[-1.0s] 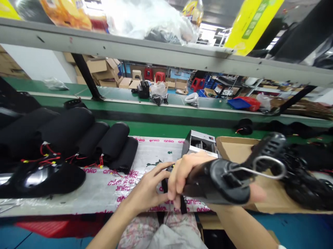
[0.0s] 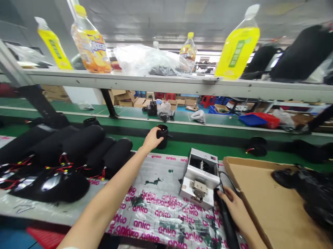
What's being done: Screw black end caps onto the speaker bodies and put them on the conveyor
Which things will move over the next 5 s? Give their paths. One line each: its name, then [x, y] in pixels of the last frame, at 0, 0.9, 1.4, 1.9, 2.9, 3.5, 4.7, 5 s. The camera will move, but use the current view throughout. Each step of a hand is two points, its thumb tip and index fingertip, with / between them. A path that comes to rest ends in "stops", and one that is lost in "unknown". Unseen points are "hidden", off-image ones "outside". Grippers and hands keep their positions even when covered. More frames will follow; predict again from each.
black electric screwdriver: [227, 218] [224, 209] stops
black speaker with strapped end cap: [162, 137] [153, 134] stops
black cylindrical speaker body: [117, 156] hidden hidden hidden [166, 192] [170, 194] [170, 198] [170, 198]
black end cap with strap: hidden hidden [332, 217] [277, 201] [186, 225] [195, 214] [190, 221] [199, 222]
right hand: [215, 189]/[217, 188] [279, 199]/[278, 194] [330, 221]/outside [272, 199]/[272, 190] [181, 236]/[186, 208] [206, 219]/[191, 196] [187, 233]/[189, 202] [204, 226]/[194, 204]

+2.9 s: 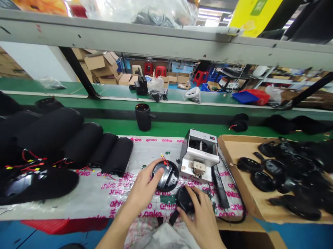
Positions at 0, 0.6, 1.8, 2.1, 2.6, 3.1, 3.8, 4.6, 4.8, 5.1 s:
black cylindrical speaker body: [165, 176] [170, 178] [170, 182] [170, 181] [173, 181] [175, 182] [178, 184] [176, 187] stops
black end cap with strap: [185, 199] [197, 193] [191, 198] [199, 198] [197, 182] [202, 176] [197, 176] stops
left hand: [162, 167]/[164, 160] [167, 158]/[175, 162] [170, 165]/[176, 167] [170, 166]/[177, 168] [179, 172]/[182, 175] [182, 171]/[183, 173] [182, 172]/[186, 173] [179, 172]/[180, 175] [180, 174]/[181, 174] [183, 177]/[186, 178]
right hand: [181, 207]/[185, 186] [209, 197]/[192, 176] [189, 210]/[189, 182] [205, 201]/[193, 183] [196, 196]/[200, 169] [196, 188]/[209, 162] [200, 191]/[199, 161] [195, 186]/[198, 158] [197, 187]/[200, 158] [198, 187]/[201, 158]

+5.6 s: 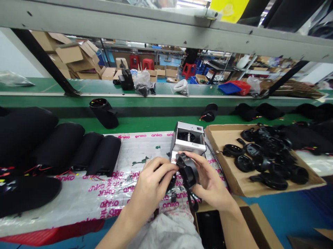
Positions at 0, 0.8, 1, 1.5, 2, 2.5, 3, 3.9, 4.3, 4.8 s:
black cylindrical speaker body: [170, 181] [162, 181] [161, 179] [162, 178] [162, 181] [163, 180] [161, 182] [163, 179] stops
black end cap with strap: [187, 170] [167, 175] [162, 176] [162, 176] [162, 180] [163, 179] [161, 182] [163, 178] stops
left hand: [171, 169]/[177, 171] [154, 168]/[155, 157] [145, 167]/[156, 157] [151, 164]/[162, 159] [147, 171]/[152, 169] [148, 174]/[153, 171] [145, 180]/[151, 172] [148, 174]/[155, 162] [150, 169]/[158, 160] [166, 156]/[171, 164]
right hand: [188, 183]/[186, 156] [166, 191]/[169, 159] [163, 190]/[163, 160] [175, 178]/[178, 160] [176, 175]/[172, 166] [175, 173]/[172, 170] [176, 176]/[171, 172] [175, 175]/[172, 166] [176, 174]/[173, 167] [176, 174]/[173, 170]

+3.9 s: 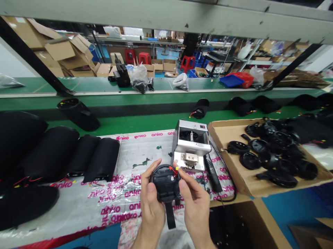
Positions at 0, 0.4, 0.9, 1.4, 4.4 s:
left hand: [149, 180]/[156, 165] [151, 174]/[160, 162] [168, 160]/[174, 167] [168, 161]/[179, 171] [165, 166]/[175, 171]
right hand: [179, 179]/[175, 169] [180, 179]/[177, 170] [180, 179]/[176, 173] [206, 158]/[209, 155] unknown

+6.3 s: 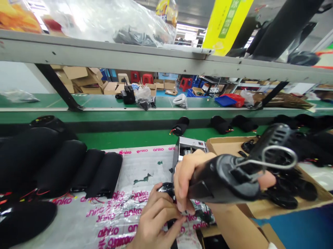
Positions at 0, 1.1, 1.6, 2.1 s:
black electric screwdriver: [216, 180] [211, 175] [216, 179] [230, 187]
black cylindrical speaker body: [166, 194] [170, 201] [164, 187] [165, 187]
black end cap with strap: [166, 192] [170, 201] [164, 186] [165, 186]
left hand: [178, 212]/[180, 218] [169, 214]/[161, 182] [174, 196]/[156, 172] [176, 198]/[157, 172]
right hand: [230, 169]/[183, 191] [246, 176]/[196, 174] unknown

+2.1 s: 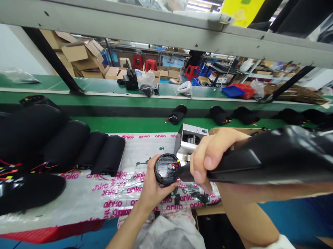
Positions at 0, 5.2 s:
black cylindrical speaker body: [166, 169] [129, 108]
black end cap with strap: [166, 169] [126, 102]
left hand: [176, 180]/[160, 156] [131, 102]/[125, 101]

